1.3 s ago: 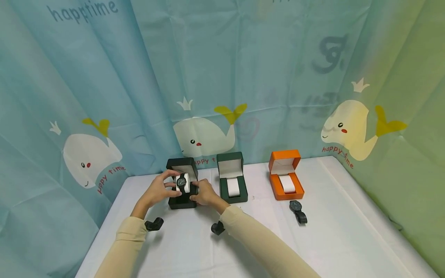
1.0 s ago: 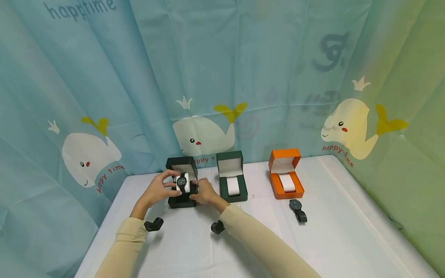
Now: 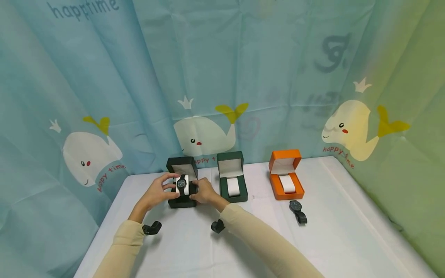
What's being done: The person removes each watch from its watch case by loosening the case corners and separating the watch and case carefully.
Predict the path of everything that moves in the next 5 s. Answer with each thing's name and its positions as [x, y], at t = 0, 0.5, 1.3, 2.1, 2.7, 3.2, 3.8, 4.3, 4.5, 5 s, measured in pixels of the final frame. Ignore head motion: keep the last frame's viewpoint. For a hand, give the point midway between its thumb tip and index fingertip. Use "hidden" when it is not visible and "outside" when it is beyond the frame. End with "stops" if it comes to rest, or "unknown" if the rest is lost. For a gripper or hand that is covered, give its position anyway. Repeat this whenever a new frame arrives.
black wristwatch: [181, 184] [182, 186] [183, 190] [185, 191] [186, 192] [186, 192] [188, 191] stops
white watch pillow: [183, 185] [183, 187] [183, 190] [186, 191] stops
left hand: [179, 186] [179, 187] [180, 191] [183, 193] stops
right hand: [191, 190] [190, 190] [191, 190] [184, 189] [182, 193] stops

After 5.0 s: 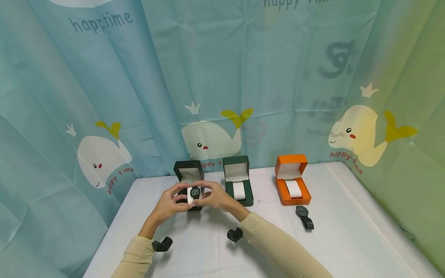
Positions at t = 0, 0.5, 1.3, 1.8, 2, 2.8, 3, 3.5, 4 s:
white watch pillow: [193, 195] [193, 195] [192, 198] [189, 197] [189, 197] [185, 194] [185, 192] [185, 189] [184, 187]
left hand: [191, 197] [191, 197] [191, 198] [186, 198] [185, 198] [182, 195] [182, 194] [182, 190] [181, 187]
right hand: [191, 195] [192, 195] [193, 197] [198, 191] [199, 191] [199, 195] [199, 195] [200, 196] [192, 202]

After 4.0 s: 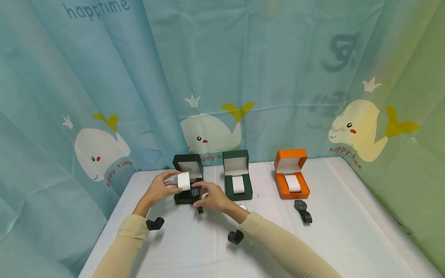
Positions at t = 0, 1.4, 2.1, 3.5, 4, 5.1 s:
black wristwatch: [196, 192] [182, 209] [184, 210] stops
right hand: [191, 196] [178, 212] [179, 214] [182, 213] stops

